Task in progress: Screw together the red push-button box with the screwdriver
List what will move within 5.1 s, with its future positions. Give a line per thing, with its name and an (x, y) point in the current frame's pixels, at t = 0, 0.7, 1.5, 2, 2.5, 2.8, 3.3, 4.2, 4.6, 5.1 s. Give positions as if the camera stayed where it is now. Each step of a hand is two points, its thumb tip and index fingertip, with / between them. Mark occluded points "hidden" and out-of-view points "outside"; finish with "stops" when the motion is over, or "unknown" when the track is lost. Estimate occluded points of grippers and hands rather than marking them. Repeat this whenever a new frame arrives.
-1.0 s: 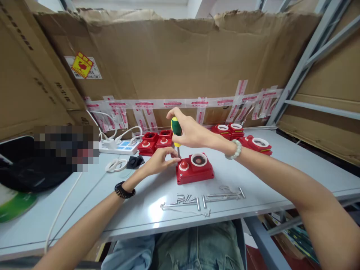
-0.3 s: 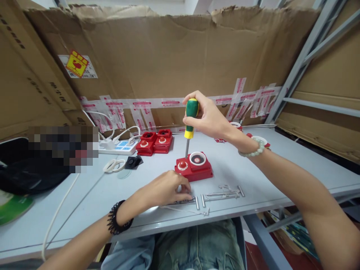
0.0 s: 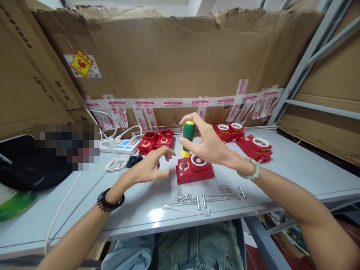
green and yellow screwdriver: (187, 143) (186, 146) (175, 155) (184, 148) (178, 158) (182, 158) (182, 156) (182, 153) (182, 152) (183, 156)
left hand: (173, 170)/(175, 160) (182, 179)/(186, 159) (182, 178)/(184, 168) (183, 180)/(185, 162) (183, 179)/(186, 161) (183, 179)/(185, 162) (183, 180)/(184, 165) (183, 179)/(185, 163) (183, 179)/(185, 164) (183, 179)/(186, 161)
right hand: (183, 139)/(182, 126) (182, 143)/(182, 131) (166, 153)/(168, 145) (175, 136)/(186, 134) (171, 147)/(173, 148) (174, 148)/(185, 148) (177, 144)/(176, 139) (179, 157)/(169, 149) (182, 152)/(166, 142) (174, 152)/(169, 141)

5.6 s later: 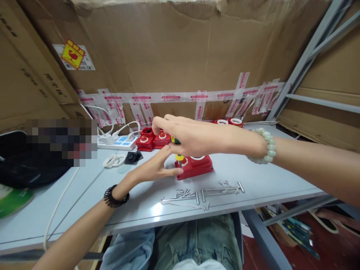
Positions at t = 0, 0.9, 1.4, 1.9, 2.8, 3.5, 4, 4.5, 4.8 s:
green and yellow screwdriver: (178, 151) (183, 146) (178, 139) (188, 142) (205, 123) (226, 117) (212, 144) (235, 129) (234, 129)
red push-button box cover: (194, 163) (194, 163) (194, 163) (194, 163) (194, 163) (194, 163) (196, 158) (214, 126) (213, 126)
white plastic ring: (197, 157) (197, 157) (197, 157) (197, 157) (197, 157) (197, 157) (200, 150) (221, 121) (220, 121)
black square plate with red center: (198, 154) (198, 154) (198, 154) (198, 154) (198, 154) (198, 154) (198, 154) (200, 156) (188, 148)
left hand: (182, 169)/(185, 152) (184, 157)/(186, 155) (184, 156)/(180, 151) (186, 160)/(183, 151) (179, 165)/(178, 165) (188, 175)/(187, 155) (189, 173)/(186, 148) (203, 162)/(205, 153) (190, 152)/(191, 145)
right hand: (175, 145)/(161, 140) (174, 139)/(170, 127) (176, 143)/(172, 130) (181, 145)/(180, 124) (201, 126)/(210, 98) (216, 122)/(221, 104) (205, 161)/(199, 143) (217, 130)/(220, 120) (217, 130)/(220, 121)

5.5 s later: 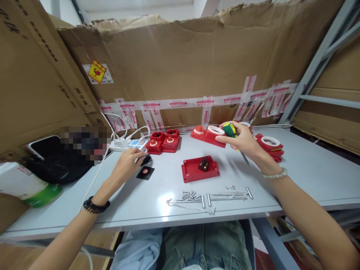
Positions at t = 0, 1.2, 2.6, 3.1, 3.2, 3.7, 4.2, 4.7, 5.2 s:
green and yellow screwdriver: (233, 136) (231, 135) (229, 136) (228, 139) (223, 144) (220, 144) (223, 154) (212, 157) (219, 156)
red push-button box cover: (209, 136) (207, 138) (207, 140) (207, 148) (204, 155) (199, 151) (206, 153) (195, 159) (202, 148)
white plastic ring: (216, 130) (214, 132) (213, 134) (212, 141) (208, 148) (197, 146) (196, 145) (186, 155) (193, 147)
black square plate with red center: (145, 173) (147, 170) (143, 155) stops
left hand: (145, 156)/(148, 155) (149, 176)/(151, 169) (135, 173)/(133, 170) (193, 168)/(191, 144) (195, 169)/(190, 139) (200, 161)/(198, 141) (197, 153)/(197, 133) (186, 141)/(189, 158) (193, 160)/(196, 135)
right hand: (216, 138)/(220, 129) (214, 140)/(218, 131) (213, 141)/(217, 132) (214, 150)/(216, 137) (212, 157)/(212, 144) (205, 159)/(208, 134) (210, 154)/(202, 142) (202, 167)/(199, 141) (204, 163)/(207, 134)

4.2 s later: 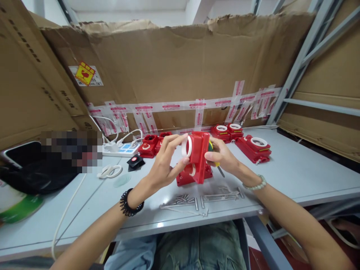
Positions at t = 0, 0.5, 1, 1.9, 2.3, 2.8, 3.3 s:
green and yellow screwdriver: (214, 156) (203, 159) (209, 158) (209, 161) (209, 161) (207, 165) (205, 178)
red push-button box cover: (197, 155) (187, 162) (193, 151) (193, 153) (193, 153) (189, 161) (189, 153)
white plastic ring: (187, 148) (177, 158) (184, 150) (184, 151) (184, 152) (181, 156) (162, 169)
left hand: (188, 156)/(188, 136) (178, 144)/(181, 160) (184, 163)/(188, 138) (186, 167)/(187, 140) (186, 169)/(184, 146) (182, 159)/(185, 148) (162, 155)/(166, 172)
right hand: (201, 156)/(193, 145) (194, 169)/(190, 144) (196, 165)/(198, 136) (196, 166)/(197, 138) (196, 168)/(197, 139) (194, 169)/(193, 146) (196, 167)/(186, 171)

